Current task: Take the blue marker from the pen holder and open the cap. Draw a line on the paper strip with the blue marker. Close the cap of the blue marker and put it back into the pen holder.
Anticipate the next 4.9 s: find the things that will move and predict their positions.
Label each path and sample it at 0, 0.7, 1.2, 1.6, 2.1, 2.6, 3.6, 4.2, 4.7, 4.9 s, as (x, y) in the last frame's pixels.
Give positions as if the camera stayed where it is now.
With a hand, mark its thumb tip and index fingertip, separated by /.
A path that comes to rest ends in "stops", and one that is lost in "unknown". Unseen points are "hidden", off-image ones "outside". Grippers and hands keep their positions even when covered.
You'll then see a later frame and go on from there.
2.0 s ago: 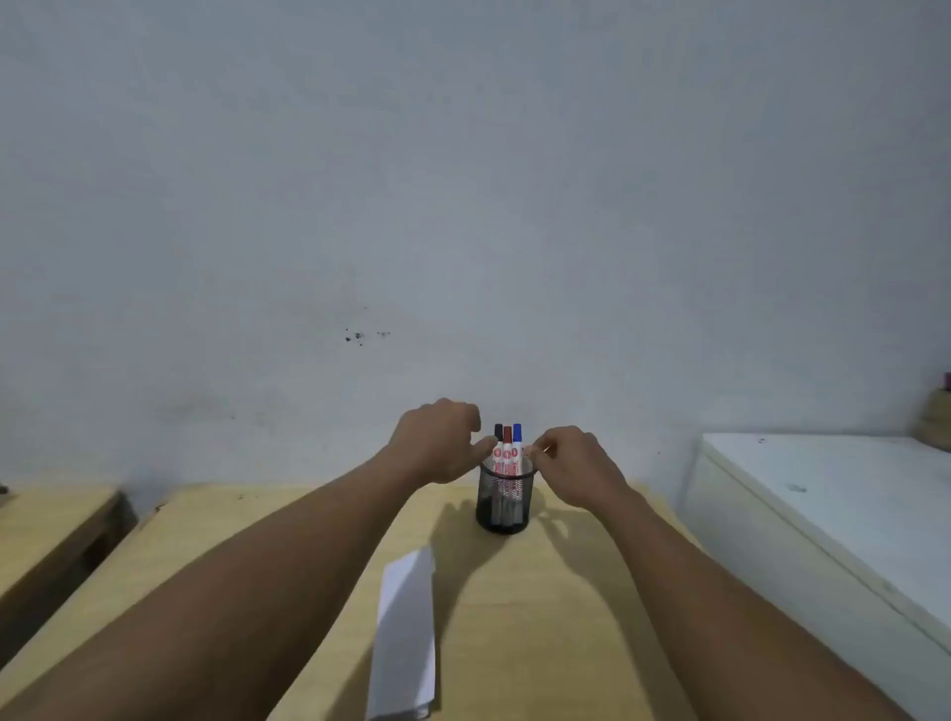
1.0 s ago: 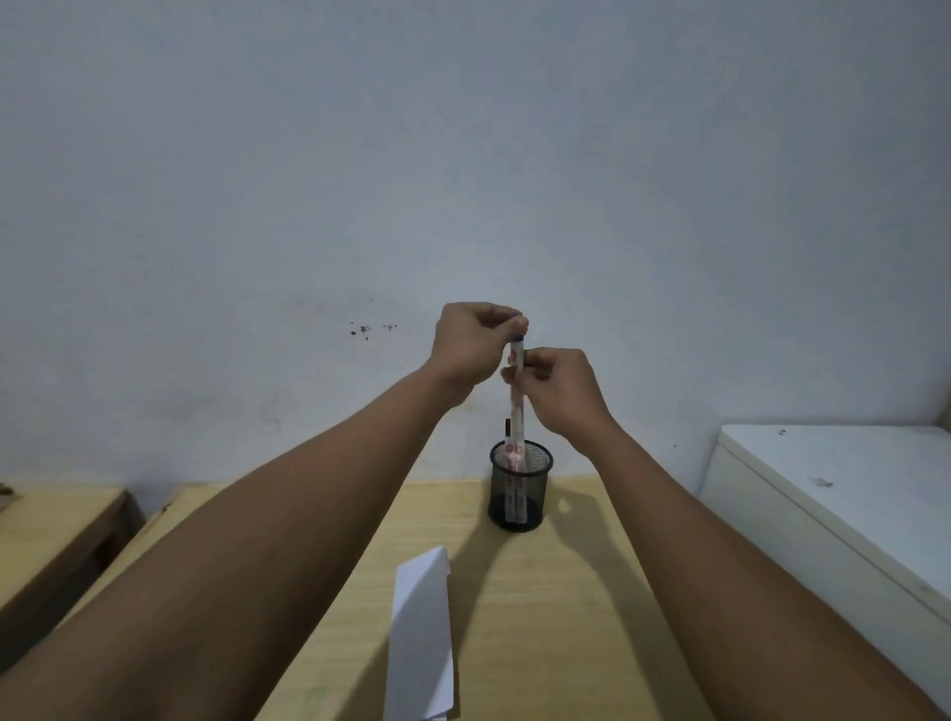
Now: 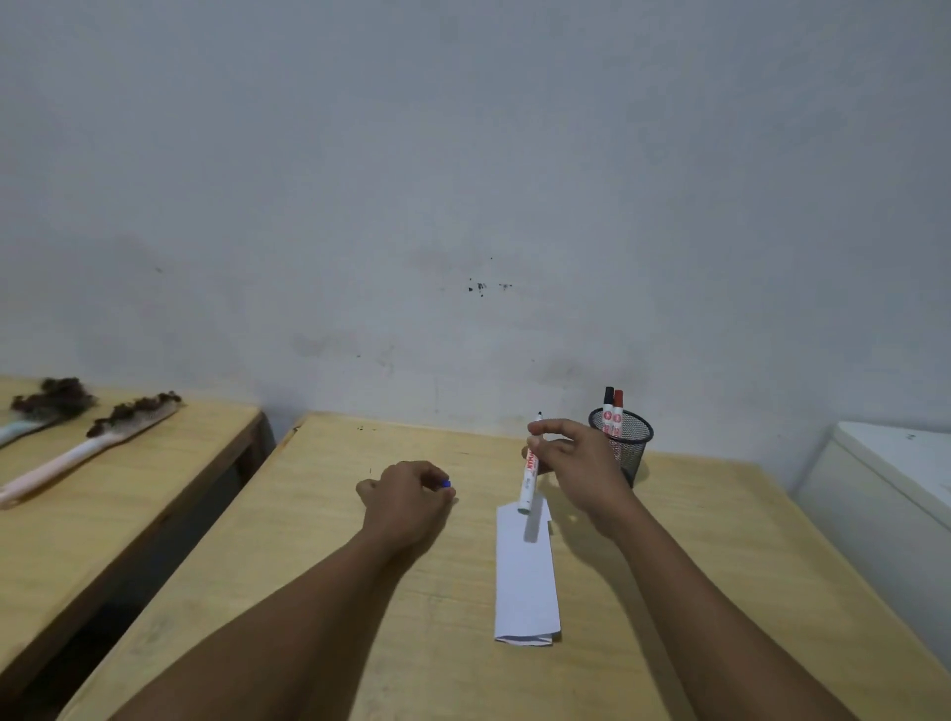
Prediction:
blue marker with white barrel: (530, 467) (541, 474) (545, 471) (540, 471) (539, 473) (577, 468) (638, 406) (677, 376) (636, 432) (630, 440)
blue marker cap: (444, 485) (446, 490) (446, 490) (446, 490) (446, 490) (446, 490) (564, 433) (693, 342) (639, 394) (638, 402)
red marker cap: (618, 398) (618, 398) (618, 398) (618, 398) (618, 398) (618, 398) (618, 398) (618, 398) (598, 366) (589, 351)
left hand: (446, 479)/(449, 475) (523, 603)/(516, 537) (516, 619)/(512, 535) (516, 618)/(511, 538) (517, 617)/(512, 536) (521, 608)/(508, 532) (567, 440)/(571, 424) (647, 364)/(628, 351) (625, 390)/(617, 384) (630, 382)/(625, 375)
right hand: (532, 440)/(527, 433) (515, 480)/(517, 490) (514, 479)/(515, 496) (509, 479)/(510, 492) (508, 482)/(509, 498) (548, 464)/(544, 474) (593, 403)/(588, 427) (674, 365)/(672, 363) (634, 408)/(640, 380) (645, 406)/(639, 387)

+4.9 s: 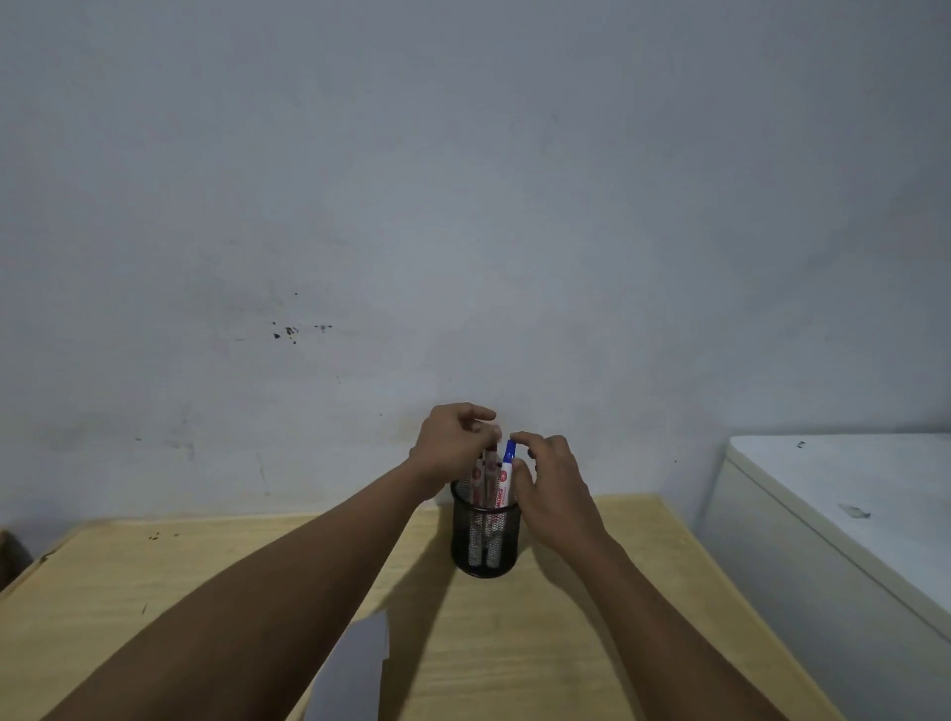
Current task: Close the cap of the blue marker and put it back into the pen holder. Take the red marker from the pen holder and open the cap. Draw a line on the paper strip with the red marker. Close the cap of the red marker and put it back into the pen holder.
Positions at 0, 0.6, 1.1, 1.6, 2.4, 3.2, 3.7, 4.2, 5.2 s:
blue marker cap: (510, 450) hidden hidden (484, 449) stops
red marker with white barrel: (490, 498) (387, 389) (306, 447) (309, 533) (373, 569) (388, 582) (387, 582) (384, 585) (434, 488)
red marker cap: (424, 403) (335, 340) (221, 417) (207, 557) hidden (231, 650) (231, 650) (231, 650) (310, 513)
left hand: (497, 429)/(493, 418) (334, 318)/(341, 324) (216, 387)/(238, 405) (208, 519)/(207, 532) outside/(307, 660) outside/(333, 687) outside/(331, 690) outside/(329, 690) (303, 536)/(317, 516)
right hand: (515, 457)/(509, 432) (435, 409)/(432, 402) (251, 417)/(253, 412) (258, 550)/(275, 515) (336, 563)/(325, 592) (335, 602)/(338, 628) (335, 600)/(342, 615) (330, 609)/(337, 621) (369, 477)/(363, 507)

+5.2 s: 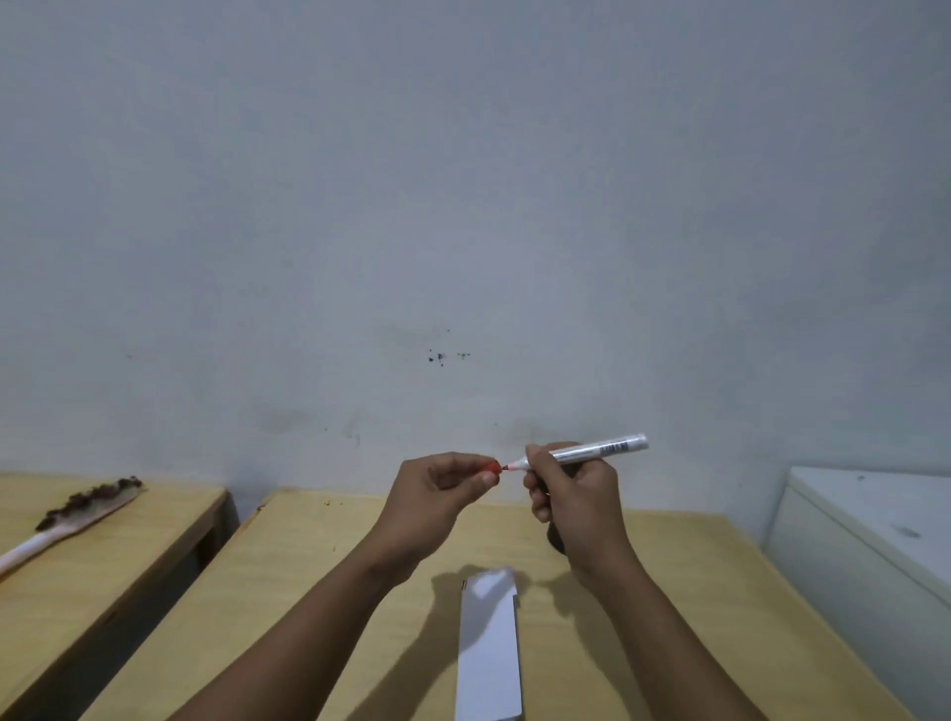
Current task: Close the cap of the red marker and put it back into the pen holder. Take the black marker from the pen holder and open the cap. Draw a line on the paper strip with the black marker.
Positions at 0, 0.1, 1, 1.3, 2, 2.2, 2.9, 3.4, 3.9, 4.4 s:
red marker with white barrel: (580, 452) (585, 443) (607, 431) (597, 467) hidden hidden (586, 494) stops
red marker cap: (490, 468) (511, 463) (615, 393) (601, 434) hidden hidden (583, 455) stops
black marker with white barrel: (570, 494) (570, 494) (570, 494) (570, 494) (548, 421) (523, 412) (502, 476) (520, 509) (529, 519) (521, 543)
black marker cap: (570, 453) (570, 453) (570, 453) (570, 453) (522, 381) (470, 393) (448, 459) (418, 524) (414, 567) (414, 567)
left hand: (492, 479)/(499, 468) (509, 472)/(517, 459) (588, 410)/(572, 394) (574, 445)/(562, 431) (531, 380)/(529, 380) (485, 386)/(486, 397) (450, 443)/(449, 463) (428, 517)/(423, 517) (434, 565)/(416, 532) (482, 659)/(478, 612)
right hand: (531, 447)/(525, 467) (536, 440)/(533, 462) (603, 411)/(613, 380) (592, 450)/(598, 419) (565, 431)/(565, 423) (557, 414)/(558, 411) (464, 473)/(463, 456) (485, 513)/(488, 497) (495, 514)/(499, 526) (482, 549)/(484, 569)

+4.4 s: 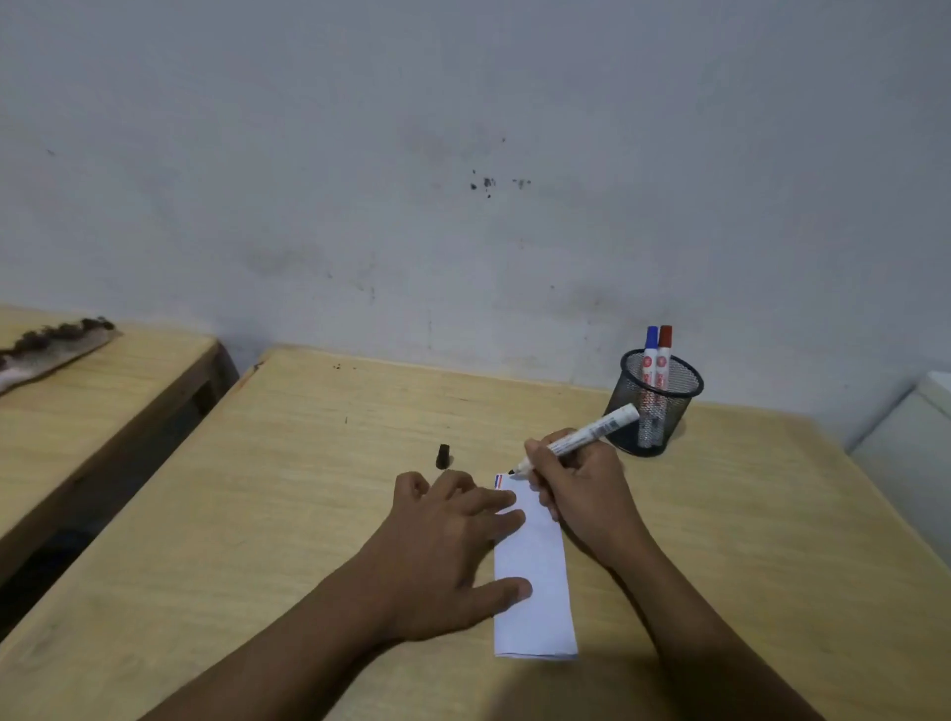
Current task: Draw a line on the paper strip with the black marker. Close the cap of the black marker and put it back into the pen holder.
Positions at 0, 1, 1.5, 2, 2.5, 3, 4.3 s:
black marker with white barrel: (576, 439) (566, 441) (568, 442) (627, 434) (698, 345) (791, 306) (702, 360)
black marker cap: (443, 456) (443, 456) (443, 456) (443, 456) (531, 368) (605, 337) (707, 311)
left hand: (529, 579)/(521, 516) (530, 595)/(521, 518) (528, 594)/(517, 517) (470, 454)/(454, 424) (532, 385)/(531, 368) (613, 358)/(626, 321) (675, 402)/(655, 340)
right hand: (529, 443)/(529, 465) (516, 447)/(516, 473) (518, 449)/(519, 466) (573, 421)/(572, 434) (626, 319)/(604, 354) (682, 273)/(639, 332) (687, 343)/(707, 291)

